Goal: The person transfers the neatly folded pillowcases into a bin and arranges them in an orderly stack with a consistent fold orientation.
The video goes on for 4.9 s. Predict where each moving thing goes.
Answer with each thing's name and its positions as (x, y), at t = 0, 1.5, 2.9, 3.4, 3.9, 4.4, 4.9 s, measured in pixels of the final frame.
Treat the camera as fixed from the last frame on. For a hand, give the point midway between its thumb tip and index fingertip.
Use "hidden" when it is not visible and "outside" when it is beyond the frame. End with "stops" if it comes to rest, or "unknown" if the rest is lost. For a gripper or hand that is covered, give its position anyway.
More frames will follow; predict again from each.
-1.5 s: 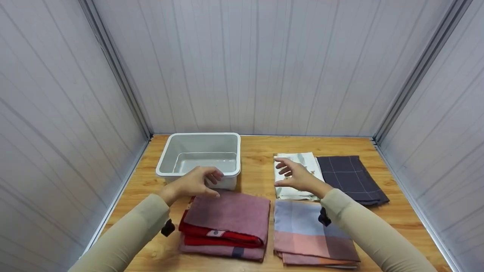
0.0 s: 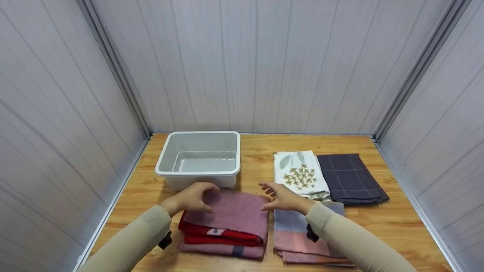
left hand: (214, 200) (219, 200) (210, 198) (205, 199) (204, 199) (203, 201) (201, 204)
right hand: (257, 194) (255, 207) (264, 203) (267, 202) (266, 205) (267, 210) (266, 210)

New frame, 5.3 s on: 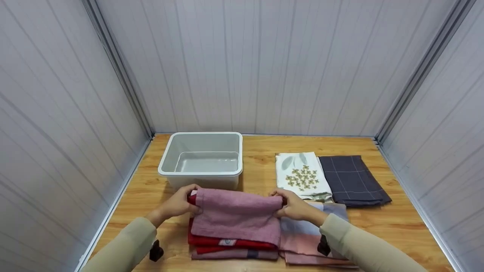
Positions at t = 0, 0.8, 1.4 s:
folded pink and red pillowcase bundle: (235, 223) (238, 196) (245, 178)
left hand: (201, 202) (201, 181) (206, 163)
right hand: (269, 207) (276, 182) (283, 165)

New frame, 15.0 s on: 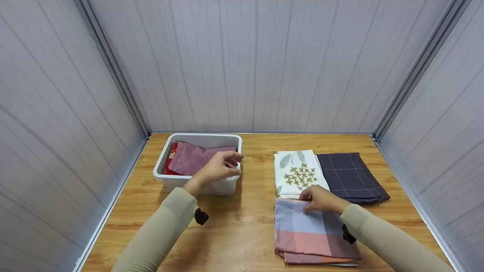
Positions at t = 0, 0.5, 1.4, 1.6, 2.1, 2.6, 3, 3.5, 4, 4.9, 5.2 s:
folded blue and salmon checked pillowcase: (314, 230) (314, 230) (314, 230) (314, 230) (314, 231) (314, 231) (308, 223) (301, 218) (298, 212) (295, 196) (295, 187)
left hand: (241, 164) (264, 170) (270, 197) (272, 200) (278, 205) (277, 207) (274, 197) (271, 191) (269, 186) (262, 175) (260, 168)
right hand: (298, 206) (309, 199) (325, 205) (325, 206) (325, 211) (330, 210) (327, 204) (322, 206) (323, 201) (322, 183) (324, 174)

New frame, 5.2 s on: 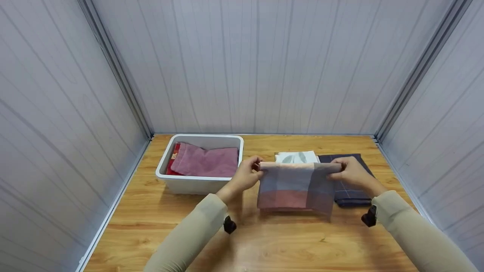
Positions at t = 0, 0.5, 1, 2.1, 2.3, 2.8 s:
folded blue and salmon checked pillowcase: (296, 187) (294, 175) (286, 166) (273, 165) (272, 168) (266, 165)
left hand: (261, 168) (257, 157) (249, 147) (237, 143) (237, 144) (235, 150)
right hand: (325, 175) (326, 161) (318, 148) (303, 143) (302, 146) (297, 148)

